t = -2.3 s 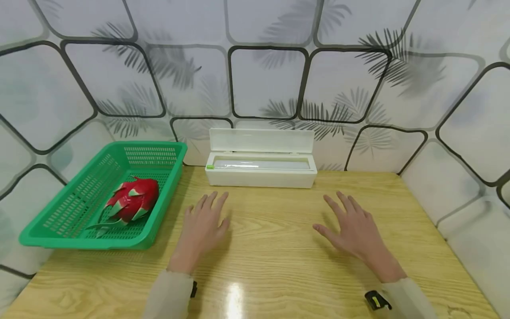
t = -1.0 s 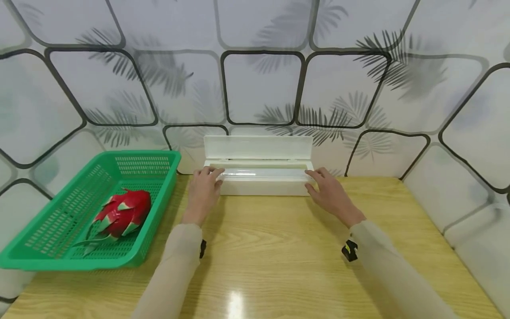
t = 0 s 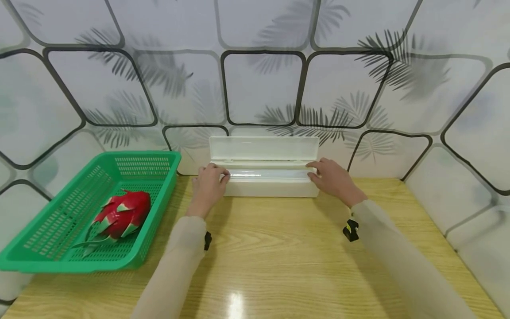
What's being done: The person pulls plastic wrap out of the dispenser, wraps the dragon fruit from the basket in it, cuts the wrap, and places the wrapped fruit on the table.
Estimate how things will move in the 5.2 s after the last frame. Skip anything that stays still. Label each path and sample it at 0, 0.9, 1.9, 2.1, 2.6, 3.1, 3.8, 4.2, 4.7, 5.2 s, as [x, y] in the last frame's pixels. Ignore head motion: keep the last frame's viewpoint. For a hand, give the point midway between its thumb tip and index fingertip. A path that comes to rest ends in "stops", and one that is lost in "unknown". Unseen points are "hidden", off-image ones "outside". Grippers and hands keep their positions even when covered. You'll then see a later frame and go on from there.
clear plastic wrap sheet: [267, 174] [266, 172] [266, 170] [267, 170] [265, 169] [265, 168] [265, 167] stops
left hand: [230, 176] [230, 164] [229, 164] [231, 165] [226, 164] [224, 162] [220, 162] [218, 159] [218, 156] [217, 153]
right hand: [307, 171] [303, 172] [305, 165] [304, 169] [308, 167] [311, 166] [315, 164] [315, 161] [316, 158] [318, 154]

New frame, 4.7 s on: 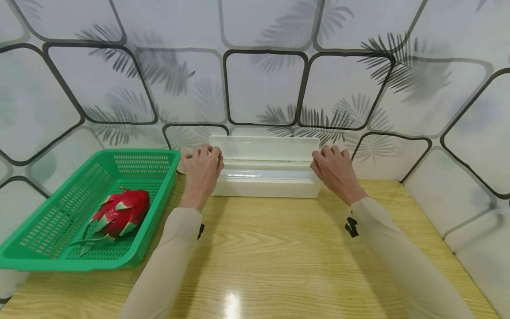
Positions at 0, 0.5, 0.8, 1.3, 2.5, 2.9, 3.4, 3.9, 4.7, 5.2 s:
clear plastic wrap sheet: [267, 165] [267, 163] [267, 162] [268, 161] [267, 156] [267, 156] [267, 155] [267, 154] [267, 152] [267, 150]
left hand: [219, 156] [218, 152] [218, 150] [218, 147] [216, 141] [216, 139] [215, 136] [213, 135] [211, 132] [211, 129]
right hand: [317, 159] [318, 155] [319, 154] [321, 150] [323, 146] [324, 145] [325, 143] [326, 140] [326, 135] [328, 132]

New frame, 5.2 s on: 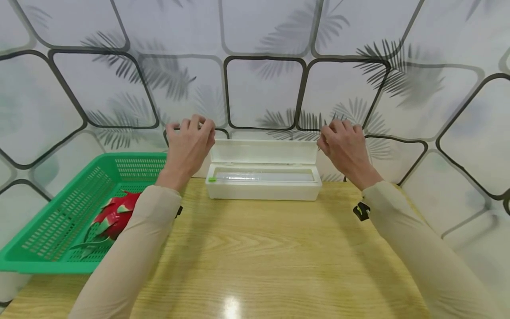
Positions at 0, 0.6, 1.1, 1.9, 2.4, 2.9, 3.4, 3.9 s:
clear plastic wrap sheet: [266, 152] [266, 151] [266, 149] [266, 147] [266, 145] [265, 145] stops
left hand: [212, 132] [211, 128] [211, 125] [210, 117] [210, 115] [209, 112] [209, 108] [210, 103]
right hand: [326, 135] [326, 131] [327, 128] [323, 123] [323, 118] [322, 114] [324, 111] [326, 107]

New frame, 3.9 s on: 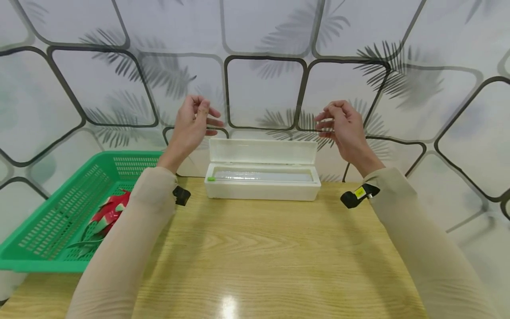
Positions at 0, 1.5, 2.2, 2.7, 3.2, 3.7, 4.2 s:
clear plastic wrap sheet: [266, 141] [266, 136] [267, 133] [267, 131] [267, 129] [267, 127] [267, 124]
left hand: [210, 103] [206, 91] [205, 84] [205, 80] [203, 77] [202, 72] [201, 67]
right hand: [326, 108] [331, 96] [334, 91] [335, 89] [337, 85] [340, 82] [341, 76]

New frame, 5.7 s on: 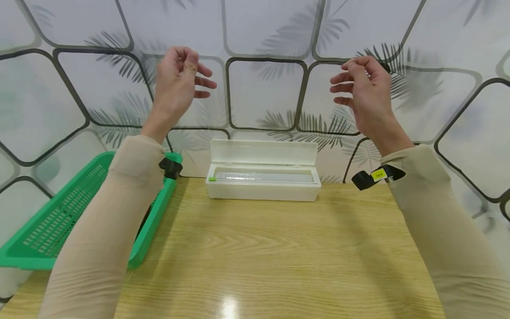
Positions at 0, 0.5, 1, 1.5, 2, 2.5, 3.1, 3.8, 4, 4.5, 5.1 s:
clear plastic wrap sheet: [267, 119] [267, 117] [268, 114] [269, 113] [269, 115] [270, 120] [273, 138] [271, 150] [271, 157] [270, 175] [269, 190]
left hand: [198, 56] [196, 52] [195, 48] [193, 46] [190, 51] [186, 63] [189, 99] [197, 122] [202, 135] [209, 156] [215, 165]
right hand: [346, 65] [349, 61] [353, 57] [357, 55] [360, 60] [368, 73] [372, 105] [359, 128] [355, 139] [343, 165] [333, 174]

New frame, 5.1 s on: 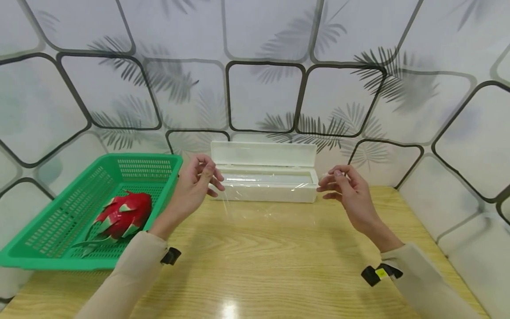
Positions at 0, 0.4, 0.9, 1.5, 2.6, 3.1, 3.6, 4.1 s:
clear plastic wrap sheet: [269, 191] [271, 208] [271, 226] [269, 235] [269, 238] stops
left hand: [215, 167] [222, 194] [232, 250] [230, 277] [232, 284] [234, 282] [234, 288] [233, 288]
right hand: [331, 175] [331, 202] [324, 239] [317, 278] [317, 275] [315, 277] [307, 264] [307, 261]

